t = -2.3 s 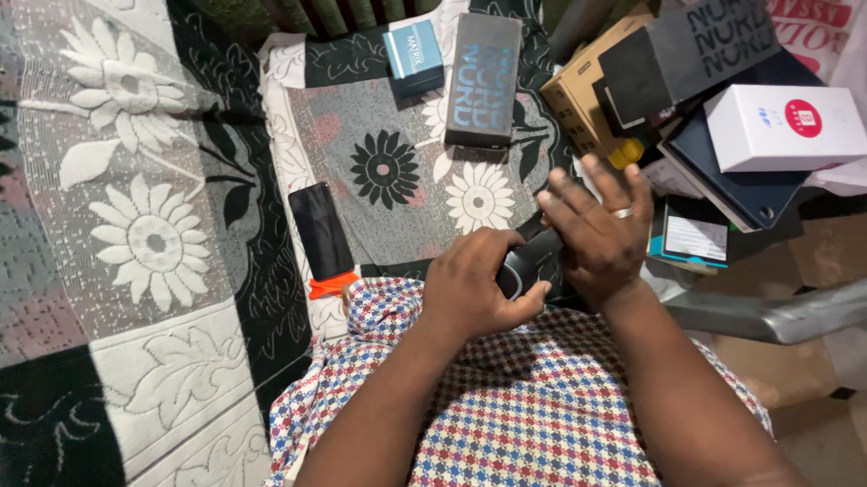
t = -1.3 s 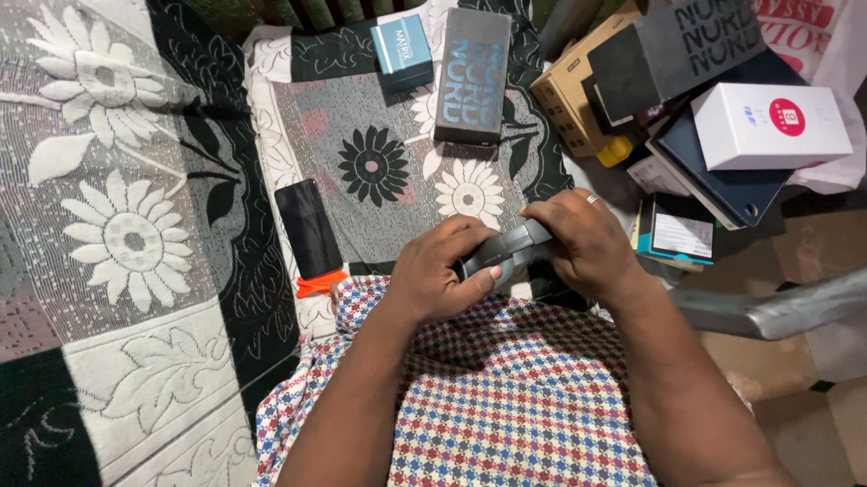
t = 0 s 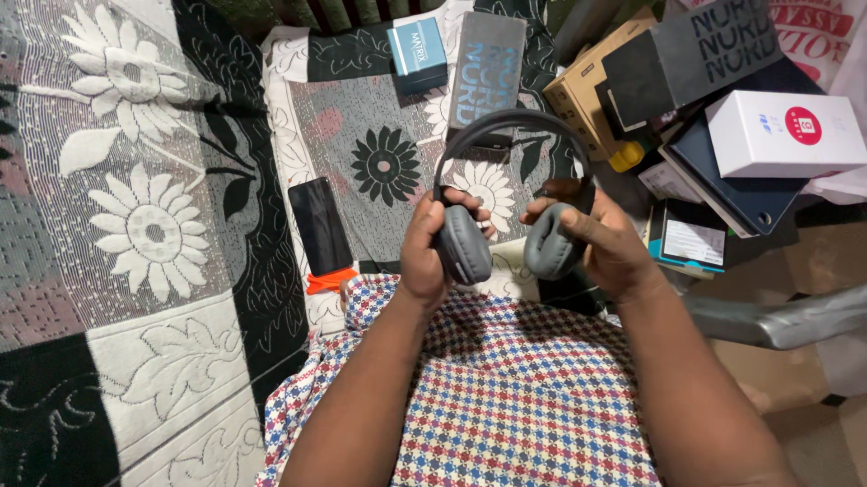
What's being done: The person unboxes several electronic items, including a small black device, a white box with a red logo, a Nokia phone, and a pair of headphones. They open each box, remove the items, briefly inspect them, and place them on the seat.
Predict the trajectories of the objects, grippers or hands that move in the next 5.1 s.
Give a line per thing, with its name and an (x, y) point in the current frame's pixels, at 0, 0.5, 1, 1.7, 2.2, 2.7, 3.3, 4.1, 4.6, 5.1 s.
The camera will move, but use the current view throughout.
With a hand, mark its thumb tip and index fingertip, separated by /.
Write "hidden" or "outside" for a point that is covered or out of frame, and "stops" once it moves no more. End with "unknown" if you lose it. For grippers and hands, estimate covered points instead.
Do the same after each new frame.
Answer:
black and grey headphones: (512, 200) (504, 213) (518, 250) (515, 241) (517, 200) (515, 199) (516, 202) (502, 187) (332, 146) (336, 142)
left hand: (439, 208)/(461, 200) (441, 211)/(406, 156) (501, 257)/(494, 221) (500, 245)/(480, 183) (483, 220)/(461, 178) (461, 215)/(449, 174) (426, 188)/(451, 173) (467, 212)/(438, 190) (310, 179)/(304, 189) (310, 174)/(262, 194)
right hand: (571, 213)/(549, 187) (541, 253)/(548, 191) (539, 261)/(537, 223) (538, 243)/(536, 222) (604, 178)/(563, 188) (589, 189)/(572, 177) (600, 178)/(557, 186) (575, 207)/(564, 163) (580, 190)/(559, 173) (560, 194)/(551, 179)

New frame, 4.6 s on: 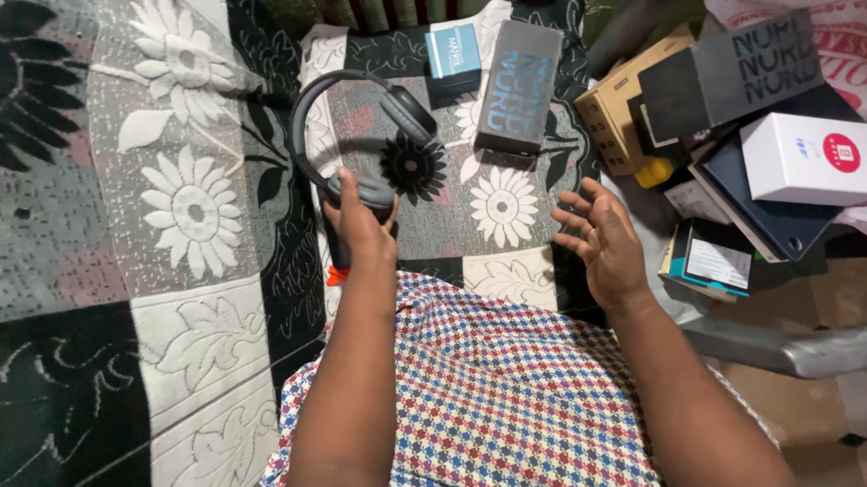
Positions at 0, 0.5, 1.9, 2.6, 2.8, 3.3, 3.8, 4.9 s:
grey NORD box lid: (520, 87) (520, 87) (535, 198) (518, 220) (517, 218) (546, 213) (588, 193) (548, 195)
black box tray: hidden hidden hidden hidden (498, 258) (495, 240) (510, 233) (485, 226)
left hand: (344, 169)/(335, 180) (344, 164)/(295, 180) (481, 181)/(496, 184) (456, 204)/(495, 198) (444, 201)/(462, 202) (422, 189)/(435, 184) (487, 202)/(473, 191) (498, 250)/(481, 193)
right hand: (608, 200)/(586, 182) (586, 202)/(576, 188) (561, 244)/(544, 224) (516, 258)/(559, 189) (513, 259)/(547, 194) (543, 242)/(578, 181) (614, 206)/(607, 169) (541, 230)/(582, 175)

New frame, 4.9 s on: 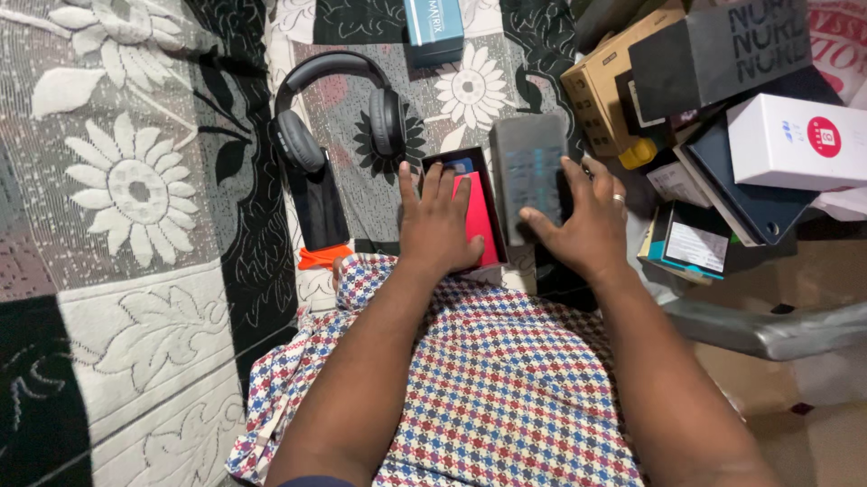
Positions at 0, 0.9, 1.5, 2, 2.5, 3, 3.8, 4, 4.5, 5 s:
red power bank: (471, 219) (481, 224) (441, 206) (438, 223) (485, 233) (564, 209) (563, 206) (558, 204) (546, 210) (537, 223)
blue and white HP USB drive package: (459, 168) (459, 168) (459, 168) (459, 168) (459, 168) (448, 206) stops
left hand: (477, 236)/(461, 174) (483, 209)/(468, 164) (415, 161)/(425, 151) (396, 166)/(453, 160) (443, 177)/(499, 172) (470, 214)/(469, 193) (469, 233)/(475, 197) (466, 234)/(472, 200) (471, 239)/(470, 189) (475, 240)/(474, 215)
right hand: (522, 216)/(568, 158) (492, 275)/(515, 242) (521, 217)/(534, 213) (512, 240)/(516, 214) (495, 253)/(493, 220) (586, 205)/(561, 192) (580, 199)/(561, 213) (575, 195)/(563, 211) (563, 198)/(547, 203) (553, 210)/(537, 214)

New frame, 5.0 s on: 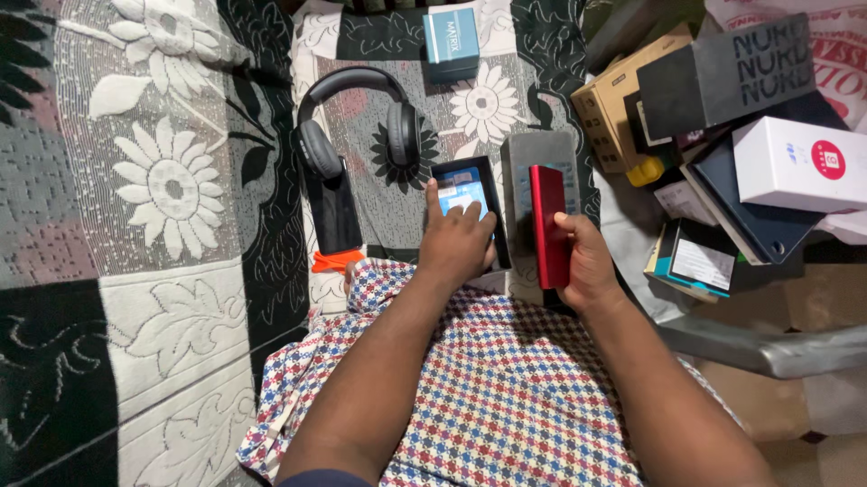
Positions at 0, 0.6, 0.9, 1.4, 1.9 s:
red power bank: (550, 227) (556, 220) (564, 217) stops
blue and white HP USB drive package: (463, 203) (460, 221) (436, 214) (474, 178) (449, 152)
left hand: (486, 246)/(486, 222) (470, 204)/(478, 183) (421, 163)/(418, 145) (445, 184)/(452, 174) (476, 209)/(467, 184)
right hand: (564, 218)/(547, 221) (570, 209)/(549, 210) (577, 206)/(566, 217) (584, 202)/(568, 215) (584, 202)/(574, 217)

